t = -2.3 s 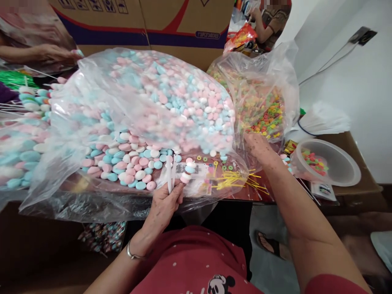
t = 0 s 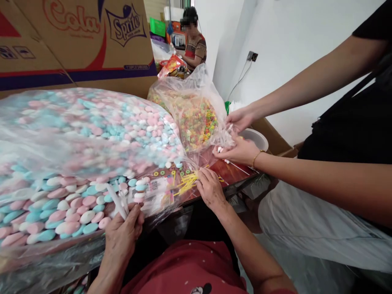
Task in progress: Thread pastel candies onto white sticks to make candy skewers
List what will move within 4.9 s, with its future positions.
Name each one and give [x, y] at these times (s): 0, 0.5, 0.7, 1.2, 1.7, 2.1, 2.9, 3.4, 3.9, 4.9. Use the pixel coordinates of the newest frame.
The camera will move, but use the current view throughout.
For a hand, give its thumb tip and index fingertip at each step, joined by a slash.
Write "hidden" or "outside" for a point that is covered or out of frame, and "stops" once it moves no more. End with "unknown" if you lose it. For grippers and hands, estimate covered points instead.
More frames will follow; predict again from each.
bunch of white sticks with a pastel candy skewer: [127, 201] [125, 200] [126, 199] [127, 201] [126, 200] [125, 199] [126, 201] [126, 198] [128, 196] [129, 191]
small clear plastic bag: [224, 137] hidden hidden hidden [209, 162] [196, 158] [190, 161] [195, 160] [193, 156] [193, 156]
right hand: [198, 181]/[195, 173] [214, 178]/[208, 175] [216, 175]/[211, 173] [213, 176]/[209, 175] [214, 165]/[209, 168] [190, 165]/[190, 166] [187, 167]/[185, 165] [207, 161]/[201, 162] [209, 177]/[200, 173] [173, 171]/[169, 171]

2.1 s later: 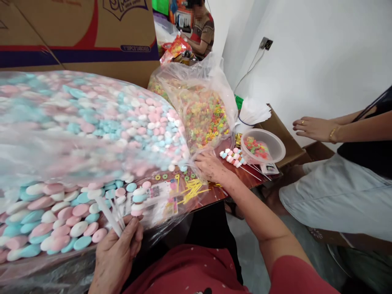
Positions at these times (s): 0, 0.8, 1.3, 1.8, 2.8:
bunch of white sticks with a pastel candy skewer: [122, 211] [123, 213] [123, 210] [125, 208] [127, 200]
small clear plastic bag: [203, 160] [196, 162] [203, 165] [201, 160] [201, 160]
left hand: [141, 216]/[141, 215] [144, 218]/[140, 219] [142, 216]/[141, 217] [144, 213]/[142, 215] [138, 209]/[139, 207]
right hand: [196, 167]/[195, 168] [193, 170]/[190, 166] [218, 167]/[209, 167] [219, 185]/[209, 180] [177, 175]/[173, 174]

